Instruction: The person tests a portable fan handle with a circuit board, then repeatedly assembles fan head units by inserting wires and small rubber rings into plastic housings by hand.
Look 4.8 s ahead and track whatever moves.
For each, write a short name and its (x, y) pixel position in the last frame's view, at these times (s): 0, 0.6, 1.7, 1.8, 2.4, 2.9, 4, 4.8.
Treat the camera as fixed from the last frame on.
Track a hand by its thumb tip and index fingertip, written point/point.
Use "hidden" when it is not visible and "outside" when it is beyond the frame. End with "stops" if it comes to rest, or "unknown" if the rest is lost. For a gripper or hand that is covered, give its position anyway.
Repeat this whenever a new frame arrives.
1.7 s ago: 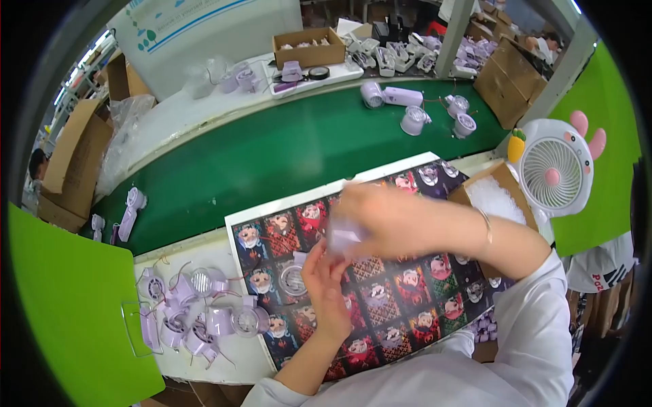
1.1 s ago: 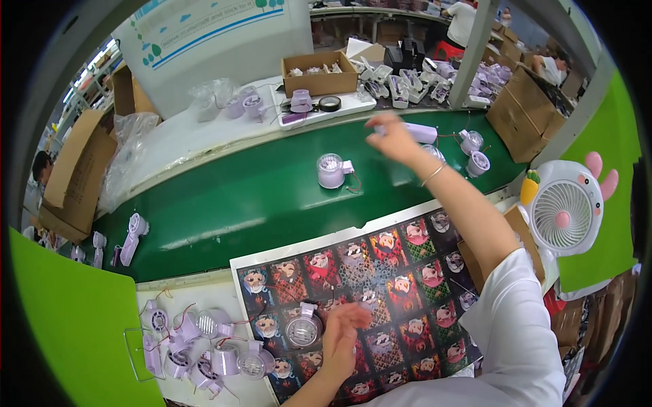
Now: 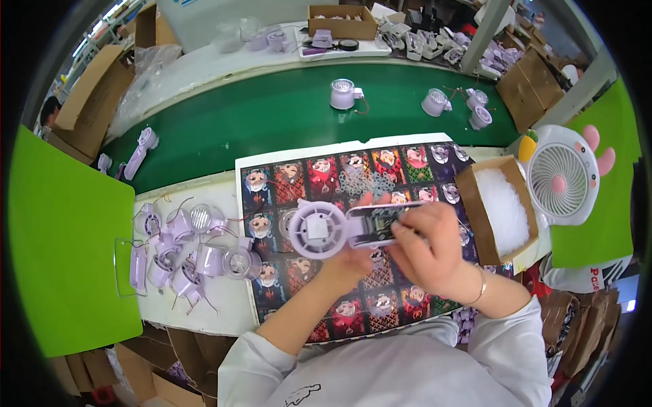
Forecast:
lilac handheld fan with exposed circuit board: (351, 228) (368, 233) (371, 235) (371, 235) (369, 235) (371, 233) (375, 239) (373, 240)
left hand: (377, 264)/(378, 215) (341, 231)/(382, 222) (353, 233)/(381, 224) (352, 231)/(380, 224) (346, 226)/(379, 229) (351, 224)/(381, 224) (358, 234)/(386, 229) (364, 229)/(382, 242)
right hand: (398, 246)/(394, 228) (397, 252)/(378, 226) (394, 253)/(377, 234) (393, 253)/(376, 233) (393, 245)/(383, 229) (392, 248)/(389, 229) (388, 248)/(391, 234) (392, 257)/(383, 241)

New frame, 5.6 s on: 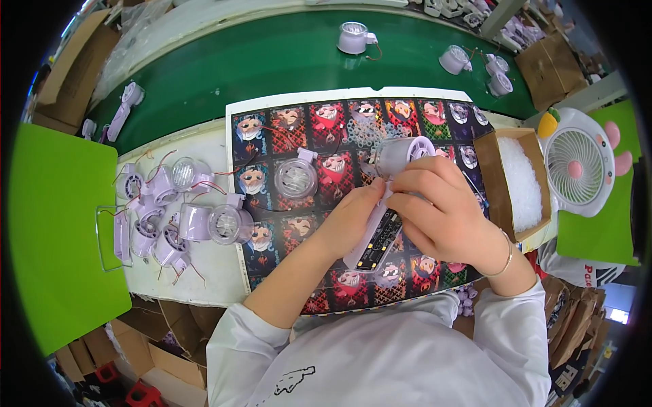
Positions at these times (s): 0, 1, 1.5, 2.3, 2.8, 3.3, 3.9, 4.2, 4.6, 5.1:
lilac handheld fan with exposed circuit board: (386, 197) (397, 197) (390, 197) (394, 207) (380, 200) (403, 210) stops
left hand: (377, 180)/(402, 200) (397, 223)/(383, 180) (377, 203)/(396, 188) (390, 221)/(401, 204) (369, 205)/(388, 193) (395, 217)/(404, 204) (392, 210)/(400, 202) (391, 218)/(408, 190) (386, 220)/(407, 189) (392, 210)/(403, 184)
right hand: (406, 219)/(397, 205) (426, 219)/(435, 144) (402, 231)/(405, 160) (386, 224)/(390, 185) (406, 209)/(381, 178) (434, 201)/(418, 137) (404, 215)/(426, 134) (417, 199)/(424, 134) (418, 192)/(427, 133) (409, 192)/(426, 134)

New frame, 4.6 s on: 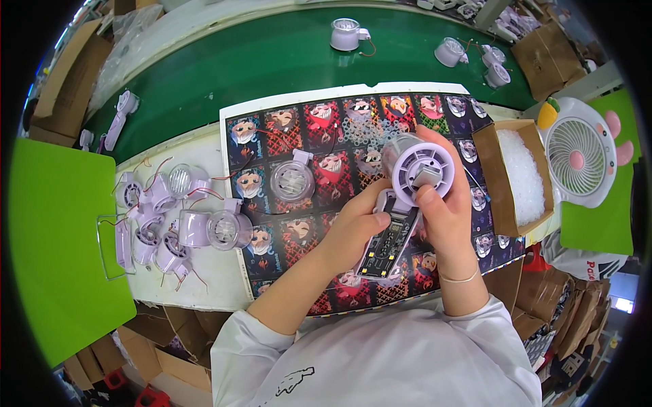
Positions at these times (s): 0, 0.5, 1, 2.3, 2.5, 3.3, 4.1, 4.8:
lilac handheld fan with exposed circuit board: (403, 205) (400, 207) (399, 207) (463, 210) (462, 211) (473, 224) (293, 35) (262, 45)
left hand: (384, 219)/(405, 187) (390, 209)/(401, 182) (389, 213)/(397, 189) (402, 248)/(394, 215) (401, 246)/(393, 216) (401, 250)/(407, 211) (311, 166)/(365, 160) (324, 170)/(363, 173)
right hand: (415, 191)/(423, 130) (406, 191)/(422, 130) (406, 199)/(422, 131) (522, 212)/(512, 154) (523, 202)/(512, 160) (534, 211)/(532, 188) (278, 54)/(283, 54) (269, 61)/(272, 57)

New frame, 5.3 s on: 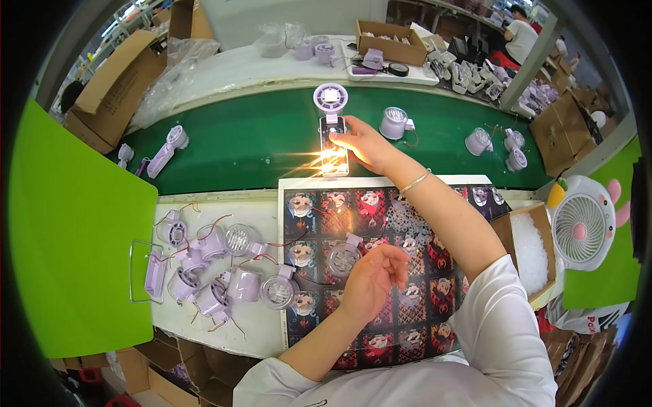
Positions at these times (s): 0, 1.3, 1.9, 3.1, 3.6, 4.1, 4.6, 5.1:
lilac handheld fan with exposed circuit board: (332, 127) (329, 132) (329, 130) (351, 141) stops
lilac fan head with wires: (343, 258) (343, 258) (343, 258) (368, 249) (392, 268) (409, 308) (426, 302) (436, 302)
right hand: (328, 136)/(329, 129) (327, 139)/(325, 133) (327, 137)/(325, 131) (422, 206)/(419, 196) (484, 257)/(487, 247) (468, 269)/(470, 267) (429, 316)/(433, 302) (431, 292)/(429, 291)

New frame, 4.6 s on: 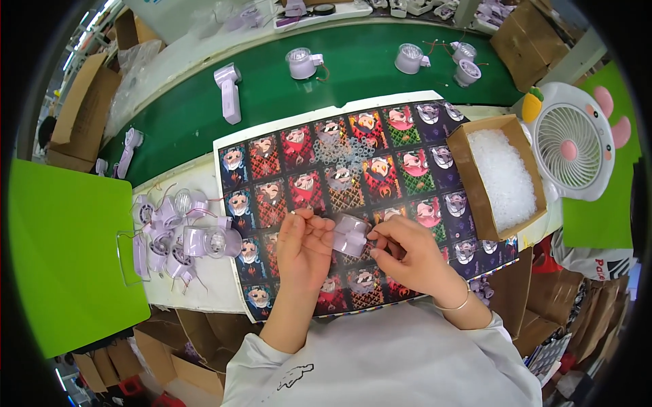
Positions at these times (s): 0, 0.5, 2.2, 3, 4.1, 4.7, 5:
lilac fan head with wires: (350, 236) (362, 236) (313, 61) (247, 87) stops
lilac fan head with wires: (224, 242) (224, 242) (224, 242) (222, 241) (345, 225) (345, 227) (349, 239)
thin metal pick tool: hidden hidden hidden (436, 162) (448, 175) stops
left hand: (291, 220)/(303, 214) (362, 244)/(367, 208) (323, 190)/(329, 180) (237, 240)/(214, 225) (336, 241)/(339, 241) (331, 215)/(338, 183) (334, 220)/(355, 190)
right hand: (374, 254)/(375, 237) (377, 227)/(374, 225) (320, 95)/(339, 68) (446, 179)/(442, 155) (377, 206)/(383, 200) (359, 252)/(360, 245) (367, 263)/(367, 256)

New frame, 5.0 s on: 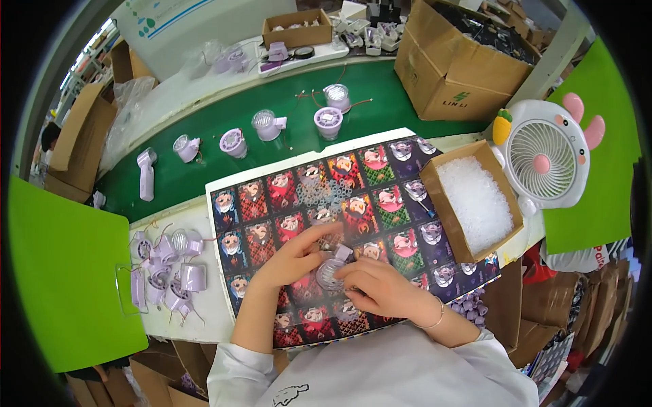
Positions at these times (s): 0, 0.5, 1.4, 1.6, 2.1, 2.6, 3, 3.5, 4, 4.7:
lilac fan head with wires: (332, 273) (332, 272) (333, 271) (339, 271) (352, 272) (354, 273) (353, 273) (352, 277) (352, 272) (353, 271)
thin metal pick tool: (423, 206) (423, 206) (423, 206) (423, 206) (423, 206) (414, 196) (360, 256) (360, 258) (359, 260) (356, 254)
left hand: (319, 256)/(337, 228) (342, 283)/(348, 274) (365, 298)/(371, 282) (357, 278)/(358, 266) (347, 264)/(353, 245) (344, 264)/(357, 245) (345, 267)/(357, 247) (348, 268)/(355, 247) (347, 267)/(356, 244) (349, 262)/(351, 243)
right hand: (350, 294)/(349, 287) (369, 299)/(368, 292) (378, 291)/(380, 282) (381, 272)/(385, 270) (358, 261)/(352, 252) (415, 209)/(417, 200) (368, 273)/(368, 263) (358, 269)/(349, 260) (367, 269)/(360, 259) (363, 262)/(360, 258)

